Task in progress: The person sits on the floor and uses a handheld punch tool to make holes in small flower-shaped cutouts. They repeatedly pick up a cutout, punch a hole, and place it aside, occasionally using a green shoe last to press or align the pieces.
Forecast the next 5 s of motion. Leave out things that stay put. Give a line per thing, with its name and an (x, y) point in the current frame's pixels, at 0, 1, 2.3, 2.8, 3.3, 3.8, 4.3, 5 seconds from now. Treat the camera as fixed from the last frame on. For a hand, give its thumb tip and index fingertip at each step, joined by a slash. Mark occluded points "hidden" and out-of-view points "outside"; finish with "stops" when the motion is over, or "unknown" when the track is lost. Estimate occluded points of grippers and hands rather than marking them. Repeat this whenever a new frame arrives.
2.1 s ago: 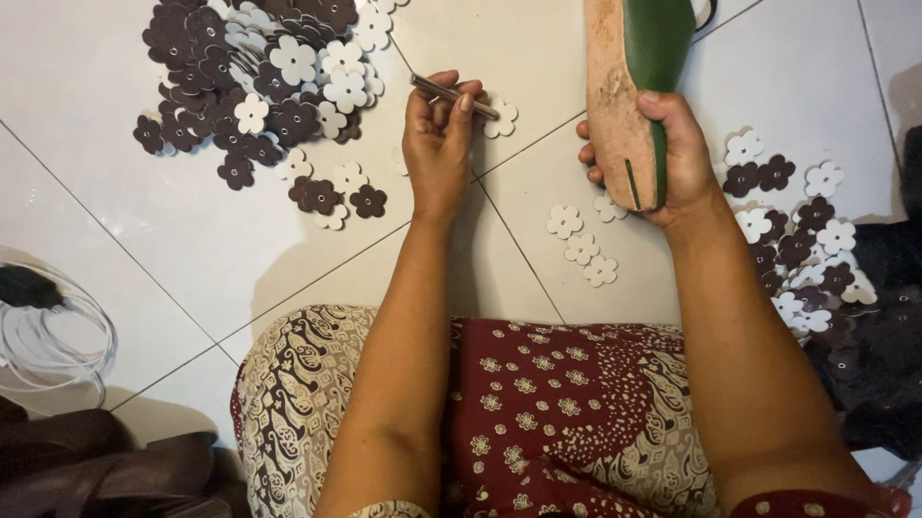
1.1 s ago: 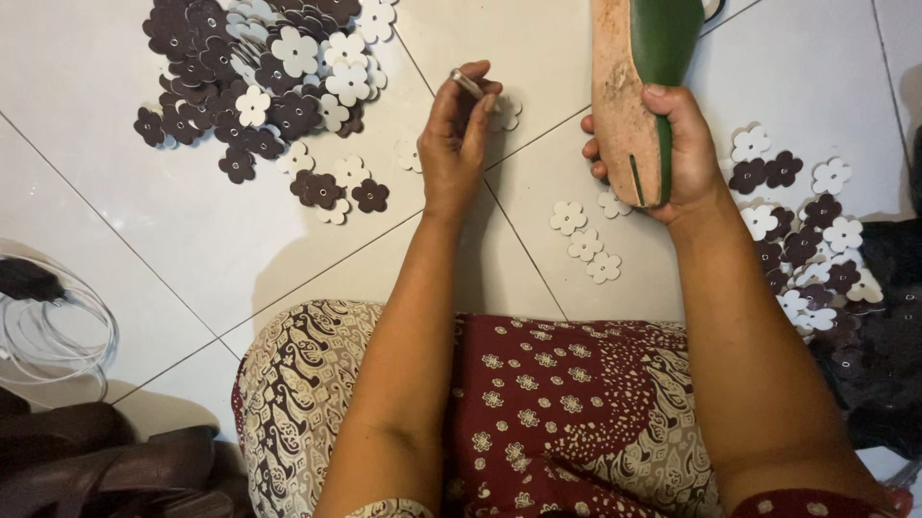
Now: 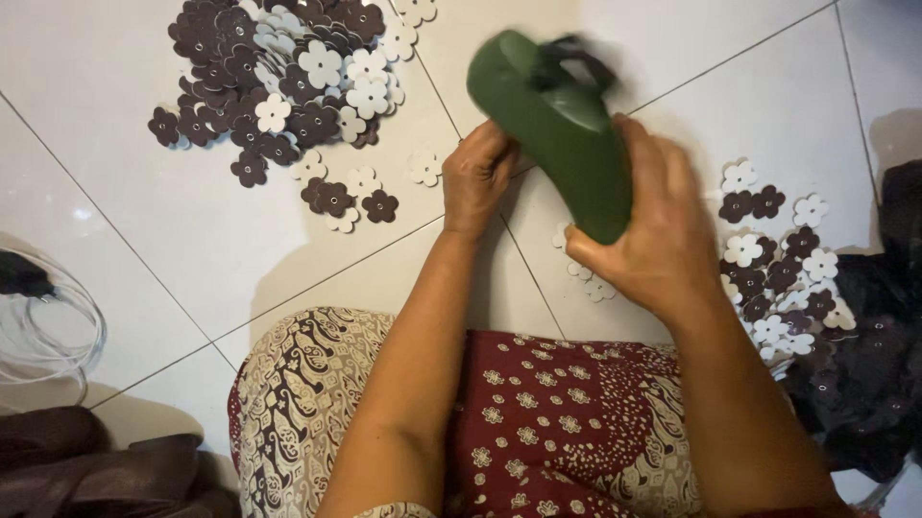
metal punch tool: hidden (422, 91) (469, 140) (453, 108) (483, 125) (484, 126) (487, 125) (537, 135)
green shoe last: (559, 127) (633, 70) (625, 79) (623, 82) (622, 91) (621, 96) stops
white flower cutout: (425, 168) hidden (512, 155) (521, 146) stops
left hand: (514, 144)/(516, 119) (436, 105)/(445, 90) (501, 151)/(478, 166) (471, 123)/(465, 100) (489, 129)/(481, 106) (492, 130)/(484, 106) (495, 131)/(487, 104) (534, 147)/(540, 119)
right hand: (579, 239)/(632, 125) (599, 178)/(647, 114) (596, 173)/(669, 88) stops

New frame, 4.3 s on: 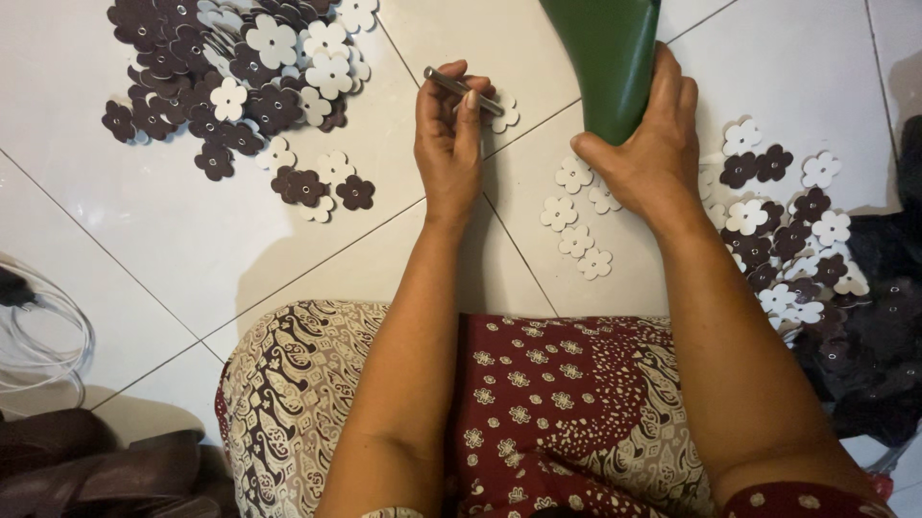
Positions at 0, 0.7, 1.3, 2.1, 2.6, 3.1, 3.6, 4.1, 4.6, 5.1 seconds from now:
metal punch tool: (464, 91) (517, 98) (485, 90) (445, 81) (400, 111) (359, 138) (321, 163) (412, 104) (448, 95) (451, 90)
green shoe last: (608, 49) (612, 50) (562, 82) (635, 65) (650, 47) (667, 43) (647, 60) (638, 57) (633, 58) (630, 63)
white flower cutout: (503, 114) (503, 114) (503, 114) (503, 114) (524, 107) (620, 206) stops
brown and white flower cutout: (354, 191) (354, 191) (354, 191) (354, 191) (354, 191) (352, 189) (349, 186) (433, 122) (501, 108) (502, 111)
left hand: (472, 97)/(462, 68) (515, 111)/(518, 80) (511, 115)/(508, 77) (452, 84)/(442, 51) (538, 133)/(523, 106) (369, 178)/(329, 156) (353, 194)/(319, 181) (443, 131)/(421, 115) (487, 103)/(464, 91) (449, 90)/(444, 68)
right hand: (582, 144)/(662, 38) (582, 143)/(655, 35) (571, 196)/(631, 72) (611, 159)/(619, 97) (618, 133)/(644, 73) (643, 102)/(651, 68) (617, 112)/(635, 67) (608, 118)/(629, 63) (603, 123)/(630, 60) (598, 126)/(625, 58)

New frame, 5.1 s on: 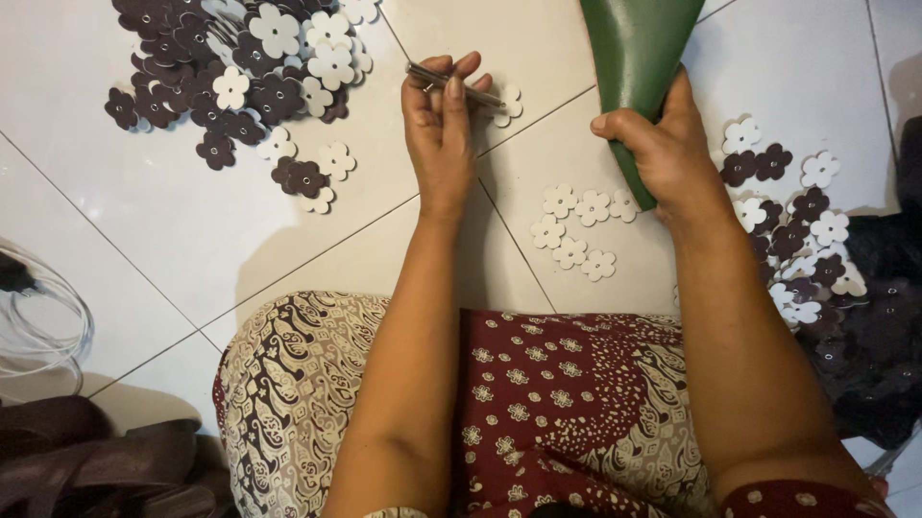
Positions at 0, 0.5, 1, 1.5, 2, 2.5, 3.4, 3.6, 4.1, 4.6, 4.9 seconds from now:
metal punch tool: (455, 85) (463, 87) (464, 86) (466, 86) (481, 85) (524, 89) (463, 79) (449, 77) (375, 104) (311, 128) (342, 127)
green shoe last: (637, 60) (635, 65) (635, 68) (636, 68) (634, 69) (648, 53) (565, 70) (644, 51) (630, 31) (624, 31) (615, 38)
white flower cutout: (336, 160) (336, 160) (336, 160) (336, 160) (336, 160) (336, 160) (336, 160) (336, 160) (336, 160) (404, 136) (445, 121)
left hand: (453, 84)/(449, 62) (466, 85)/(461, 65) (470, 86)/(462, 57) (472, 86)/(466, 58) (493, 97)/(489, 67) (526, 102)/(523, 64) (515, 106)/(512, 72) (454, 78)/(453, 50) (573, 154)/(569, 147) (360, 150)/(311, 142) (376, 148)/(348, 150)
right hand: (604, 123)/(632, 56) (602, 125)/(633, 59) (601, 124)/(633, 57) (602, 126)/(637, 56) (600, 127)/(633, 55) (598, 165)/(665, 67) (573, 190)/(633, 69) (598, 150)/(642, 65) (607, 137)/(682, 31) (603, 134)/(679, 24) (598, 138)/(668, 26)

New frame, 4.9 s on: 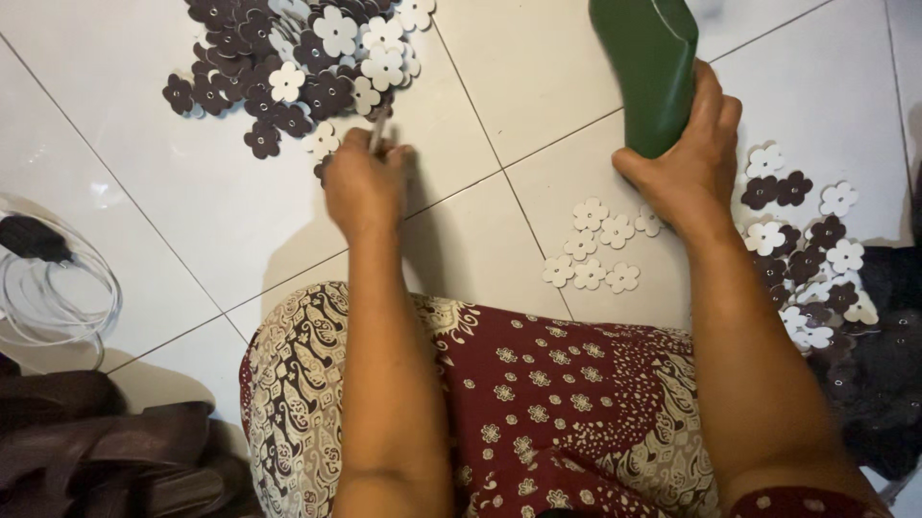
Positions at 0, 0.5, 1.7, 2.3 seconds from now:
metal punch tool: (379, 129) (502, 98) (506, 98) (510, 97)
white flower cutout: (482, 131) (547, 113) stops
left hand: (409, 152)/(382, 152) (519, 96)/(512, 95) (516, 95)/(504, 76) (521, 97)/(509, 76)

